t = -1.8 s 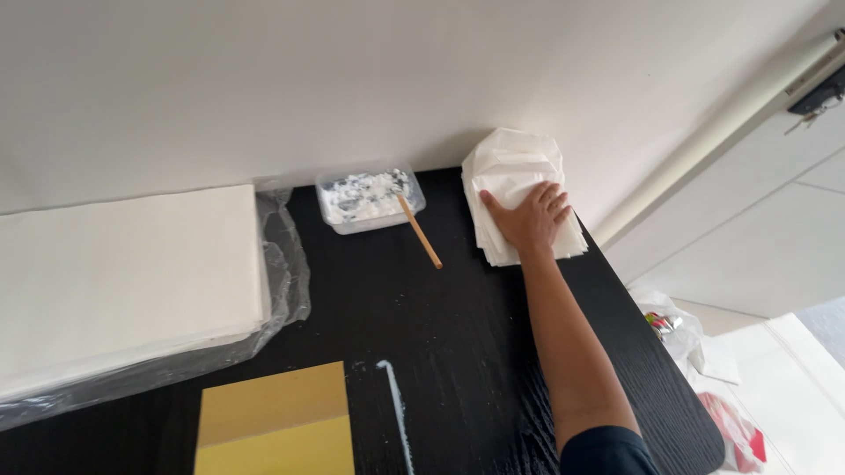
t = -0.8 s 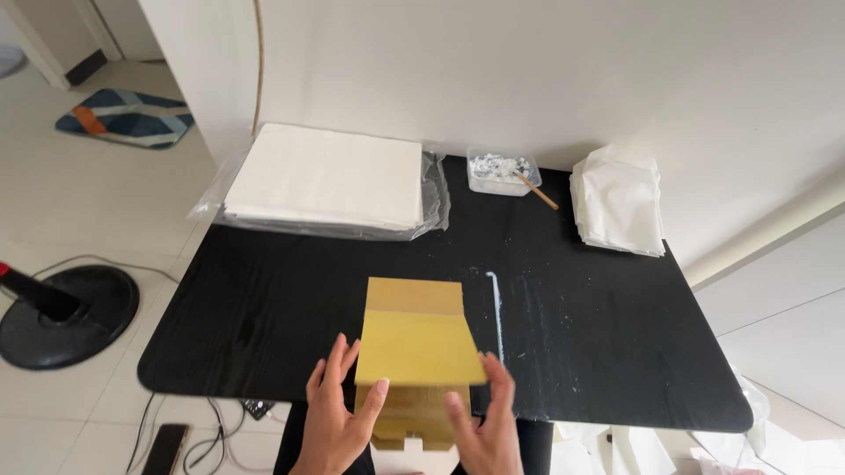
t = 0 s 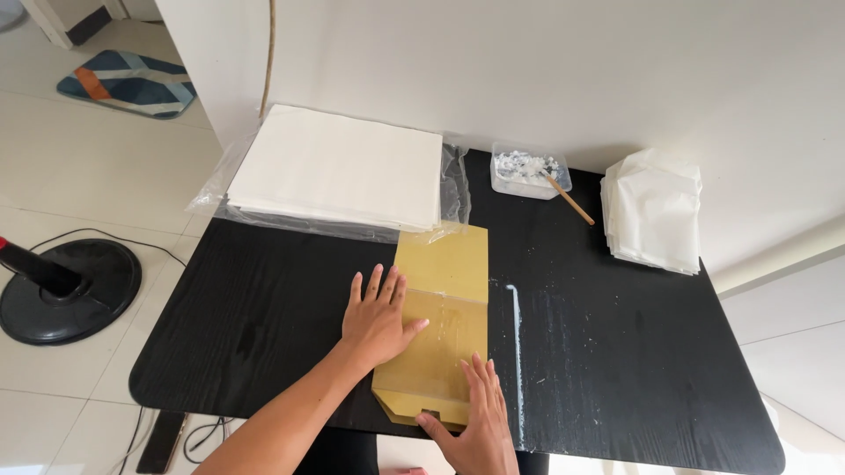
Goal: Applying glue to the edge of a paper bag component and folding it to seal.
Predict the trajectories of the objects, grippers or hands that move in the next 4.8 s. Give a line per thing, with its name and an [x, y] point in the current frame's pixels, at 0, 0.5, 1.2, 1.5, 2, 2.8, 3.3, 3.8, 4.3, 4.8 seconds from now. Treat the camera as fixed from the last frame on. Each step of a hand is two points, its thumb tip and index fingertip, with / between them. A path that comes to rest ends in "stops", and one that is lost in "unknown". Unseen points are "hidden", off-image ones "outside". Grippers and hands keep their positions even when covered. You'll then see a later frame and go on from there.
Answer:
yellow cardboard template: [436, 323] [438, 306] [440, 307] [442, 304] [449, 283] [438, 307] stops
white paper sheet: [341, 166] [341, 166] [341, 162] [308, 238] [284, 339] [351, 352] [367, 350] stops
left hand: [427, 319]/[402, 276] [408, 270]/[392, 231] [332, 211]/[347, 219] [306, 277]/[304, 260] [289, 401]/[289, 376] [389, 413]/[378, 344] [389, 408]/[371, 331] stops
right hand: [420, 411]/[462, 362] [454, 390]/[457, 377] [453, 384]/[461, 379] [463, 380]/[469, 377] [491, 333]/[497, 327] [456, 384]/[458, 379] [460, 382]/[463, 375] [457, 379]/[460, 375] [455, 377]/[457, 372] [453, 380]/[458, 379]

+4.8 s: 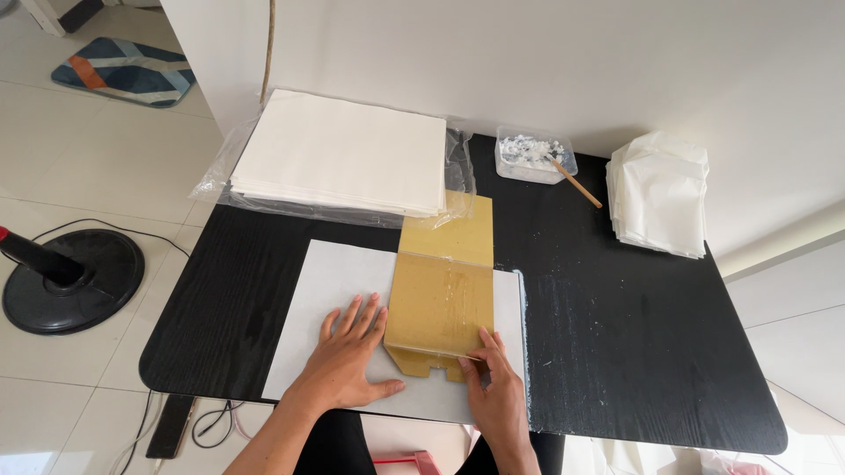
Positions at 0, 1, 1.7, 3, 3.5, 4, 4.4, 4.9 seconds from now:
yellow cardboard template: [444, 286] [443, 289] [442, 289] [444, 291] [445, 289] [446, 290] [458, 237] [458, 237]
left hand: [403, 387]/[384, 310] [402, 386]/[395, 315] [405, 367]/[395, 314] [399, 355]/[394, 313] [400, 355]/[396, 312] [400, 355]/[395, 313] [381, 358]/[354, 299] [321, 413]/[308, 321]
right hand: [463, 362]/[468, 361] [467, 365]/[467, 368] [463, 370]/[462, 362] [458, 371]/[483, 346] [447, 380]/[474, 347] [452, 357]/[484, 326] stops

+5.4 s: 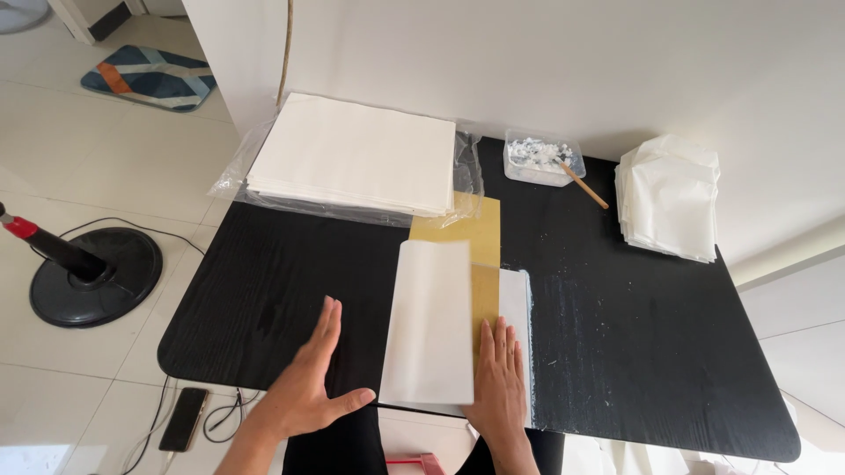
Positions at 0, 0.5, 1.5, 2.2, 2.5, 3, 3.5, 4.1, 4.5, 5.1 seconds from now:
white paper sheet: [433, 327] [447, 334] [443, 339] [444, 338] [449, 338] [457, 330] [458, 330] [450, 332] [447, 340] [448, 341]
left hand: [369, 392]/[338, 305] [428, 335]/[420, 297] [433, 337]/[428, 297] [380, 462]/[390, 408] [408, 358]/[414, 317] [425, 360]/[450, 291] [437, 349]/[453, 291] [439, 350]/[467, 287] [492, 324]/[485, 287] [488, 336]/[483, 281]
right hand: [457, 357]/[488, 322] [483, 349]/[492, 321] [445, 303]/[449, 275] [448, 302]/[451, 269] [455, 302]/[457, 269] [474, 296]/[503, 260] [509, 291]/[531, 265] [485, 288]/[502, 270] [501, 298]/[499, 280] [504, 335]/[499, 310]

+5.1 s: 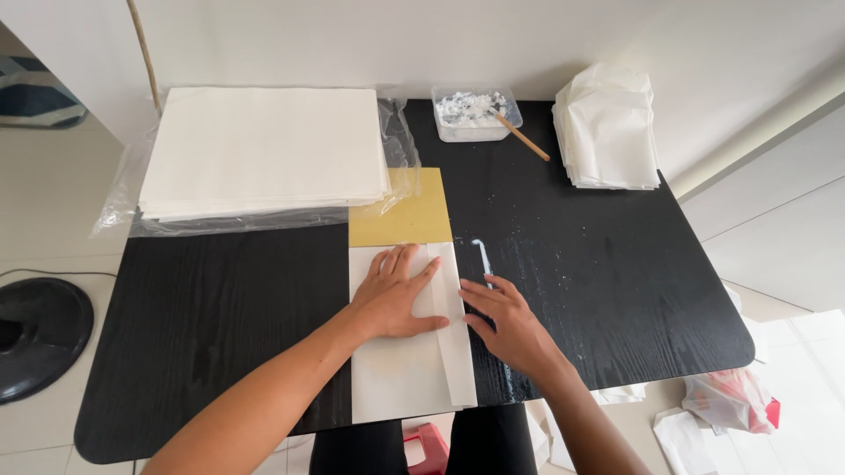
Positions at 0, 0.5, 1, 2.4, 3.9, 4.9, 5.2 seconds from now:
left hand: [451, 324]/[437, 264] [447, 322]/[436, 259] [447, 334]/[432, 258] [447, 348]/[434, 261] [446, 338]/[434, 263] [458, 348]/[466, 279] [455, 338]/[472, 274]
right hand: [468, 319]/[458, 293] [465, 354]/[459, 316] [472, 404]/[464, 348] [466, 360]/[464, 302] [501, 372]/[506, 343] [537, 256]/[571, 229] [512, 176]/[543, 140]

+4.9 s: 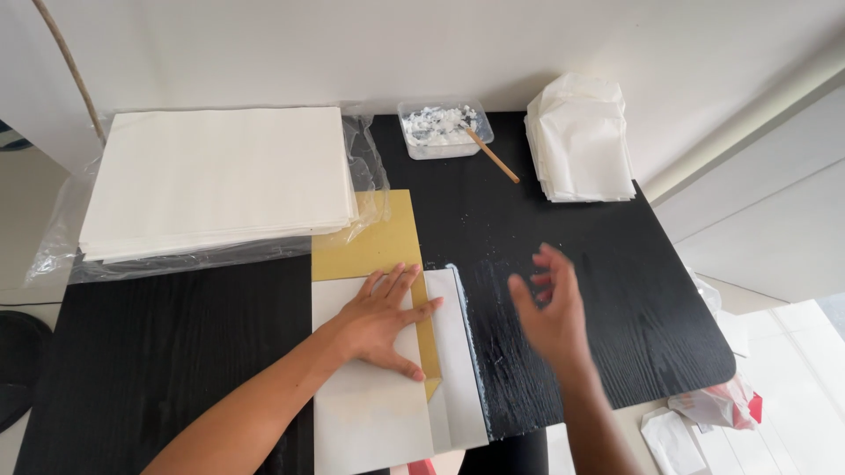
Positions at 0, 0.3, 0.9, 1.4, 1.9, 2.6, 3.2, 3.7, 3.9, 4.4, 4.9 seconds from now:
wooden glue brush: [491, 154] [491, 154] [503, 122] [494, 122] [524, 110] [560, 219] [523, 199] [543, 204] [551, 241] [542, 273] [541, 275]
left hand: [430, 387]/[440, 307] [427, 377]/[446, 302] [424, 360]/[446, 296] [424, 359]/[446, 296] [422, 362]/[446, 295] [425, 378]/[446, 297] stops
right hand: [512, 281]/[545, 250] [483, 197]/[515, 157] [506, 118]/[497, 120] [500, 117]/[490, 122] [531, 104]/[520, 110] [572, 197]/[556, 204] [522, 181]/[516, 194] [540, 191]/[526, 194] [542, 230]/[533, 242] [535, 270]/[526, 275] [526, 266]/[521, 273]

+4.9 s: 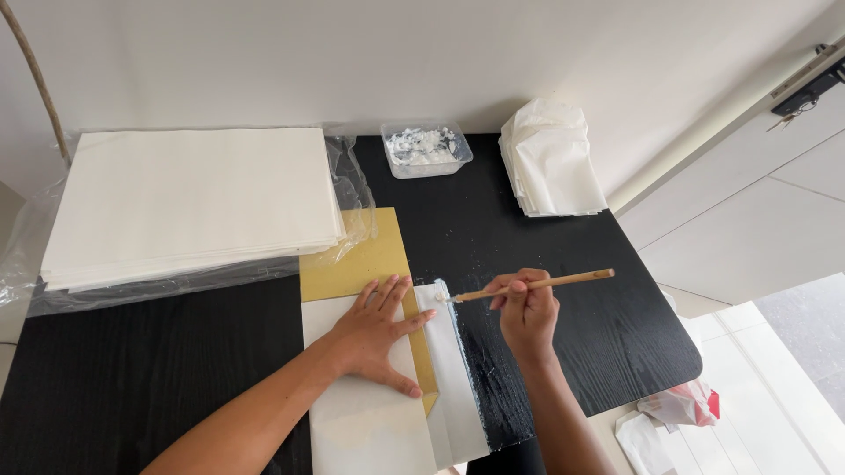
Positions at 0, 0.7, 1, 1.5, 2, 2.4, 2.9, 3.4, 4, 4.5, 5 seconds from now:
wooden glue brush: [531, 286] [538, 285] [543, 286] [535, 281] [531, 283] [556, 290] [532, 279] [551, 284] [554, 295] [543, 318] [560, 314]
left hand: [422, 396]/[435, 312] [422, 395]/[435, 312] [422, 395]/[436, 312] [422, 394]/[432, 303] stops
right hand: [516, 278]/[510, 285] [530, 278]/[521, 286] [535, 277]/[525, 285] [524, 273]/[517, 280] [516, 277]/[513, 280] [535, 281]/[527, 284] [511, 279]/[502, 285] [534, 280]/[515, 287] [532, 295]/[520, 296] [504, 311]/[504, 317] [515, 305]/[510, 311]

